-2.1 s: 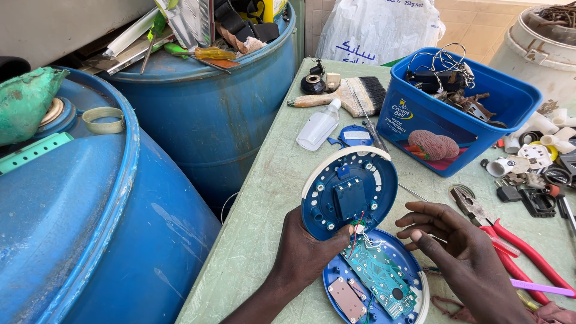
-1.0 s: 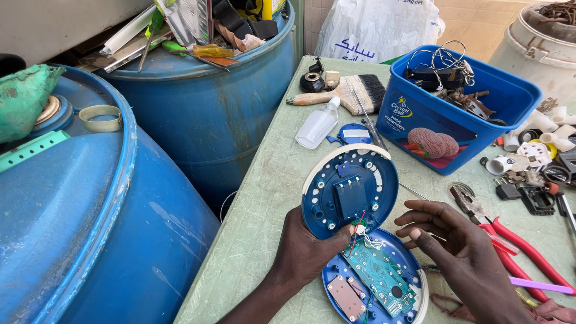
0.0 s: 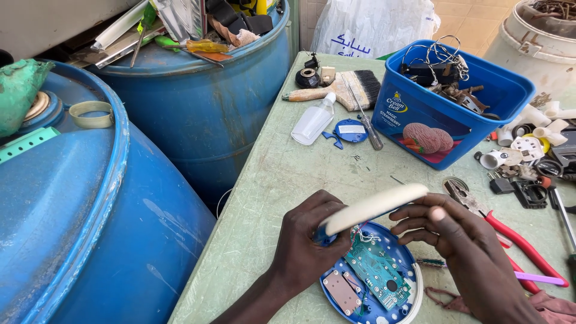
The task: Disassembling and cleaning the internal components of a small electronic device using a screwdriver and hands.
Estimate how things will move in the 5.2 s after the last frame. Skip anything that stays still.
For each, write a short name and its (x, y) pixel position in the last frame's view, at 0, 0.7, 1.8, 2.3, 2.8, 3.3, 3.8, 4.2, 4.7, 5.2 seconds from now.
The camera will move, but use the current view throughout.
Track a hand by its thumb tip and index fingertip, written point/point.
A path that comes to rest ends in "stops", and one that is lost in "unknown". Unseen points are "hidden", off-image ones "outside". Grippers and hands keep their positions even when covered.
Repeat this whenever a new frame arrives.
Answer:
round blue and white device cover with battery compartment: (371, 212) (398, 271) (424, 265) (417, 265) (411, 268) (398, 266) (394, 267) (395, 266) (392, 266) (390, 269)
left hand: (352, 230)/(352, 222) (368, 245)/(375, 226) (326, 232)/(332, 203) (337, 227)/(343, 219) (348, 214)/(355, 219) (352, 215)/(369, 228) (358, 241)/(372, 229) (357, 242)/(369, 229) (353, 229)/(370, 226) (353, 223)/(366, 240)
right hand: (430, 210)/(403, 199) (408, 229)/(387, 207) (416, 226)/(397, 197) (419, 231)/(402, 199) (413, 234)/(400, 198) (401, 235)/(390, 200) (405, 240)/(394, 207) (404, 242)/(393, 206) (401, 241)/(388, 206) (400, 243)/(385, 209)

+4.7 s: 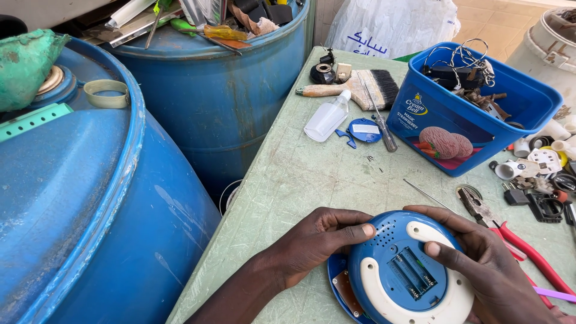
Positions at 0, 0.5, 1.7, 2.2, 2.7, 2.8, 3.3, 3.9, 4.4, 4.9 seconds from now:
round blue and white device cover with battery compartment: (410, 269) (409, 272) (411, 271) (395, 269) (371, 272) (364, 265) (336, 222) (338, 234) (344, 239) (368, 246)
left hand: (374, 230)/(389, 227) (373, 223)/(385, 241) (372, 237)/(379, 231) (366, 221)/(373, 217) (352, 207)/(362, 208) (352, 201)/(362, 202) (363, 178)/(369, 191) (364, 184)/(379, 196) (370, 191)/(380, 203) (369, 188)/(376, 192)
right hand: (422, 245)/(407, 208) (420, 246)/(404, 211) (420, 248)/(404, 210) (417, 250)/(398, 227) (425, 240)/(395, 229) (424, 233)/(401, 223) (394, 218)/(387, 206) (382, 214)/(379, 208) (433, 230)/(420, 222) (480, 274)/(417, 261)

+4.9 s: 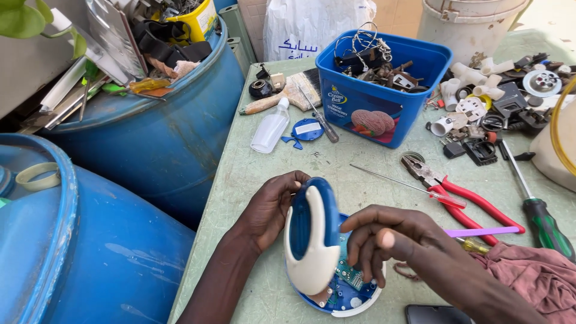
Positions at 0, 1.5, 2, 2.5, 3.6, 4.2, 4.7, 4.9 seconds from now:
round blue and white device cover with battery compartment: (312, 236) (342, 216) (341, 219) (336, 228) (330, 231) stops
left hand: (301, 183)/(307, 185) (306, 181)/(308, 179) (304, 184)/(309, 177) (297, 198)/(305, 189) (290, 201)/(303, 190) (292, 203)/(304, 192) stops
right hand: (372, 234)/(338, 238) (386, 200)/(374, 190) (382, 206)/(374, 189) (376, 216)/(369, 193) (372, 227)/(363, 194) stops

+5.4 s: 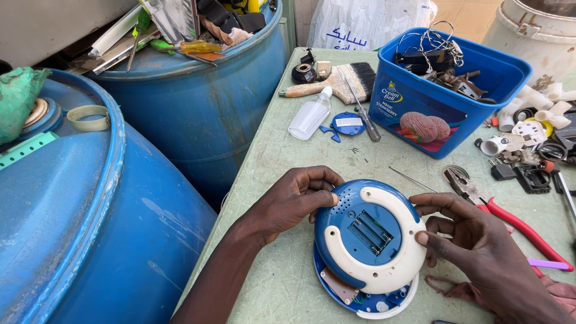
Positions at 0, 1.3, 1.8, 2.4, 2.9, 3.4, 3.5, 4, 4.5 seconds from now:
round blue and white device cover with battery compartment: (371, 236) (367, 260) stops
left hand: (336, 198)/(349, 191) (334, 220)/(346, 211) (333, 222)/(343, 217) (333, 220)/(341, 216) (334, 221)/(341, 214) (333, 227)/(339, 212) stops
right hand: (416, 237)/(407, 203) (402, 245)/(390, 223) (402, 250)/(390, 222) (401, 262)/(389, 226) (399, 271)/(389, 230) (400, 276)/(392, 234) stops

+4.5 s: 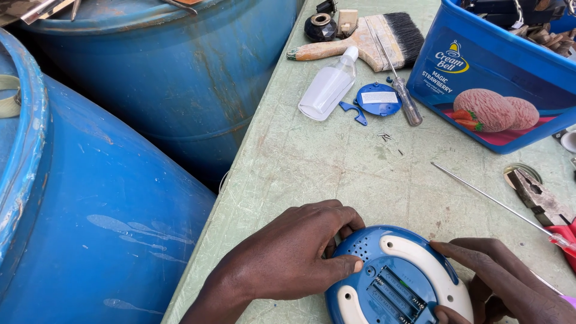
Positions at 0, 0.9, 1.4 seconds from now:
round blue and white device cover with battery compartment: (399, 290) (393, 292) (400, 302)
left hand: (359, 265)/(364, 236) (360, 261)/(367, 233) (359, 228)/(358, 241)
right hand: (434, 309)/(428, 248) outside/(399, 248) outside/(398, 242)

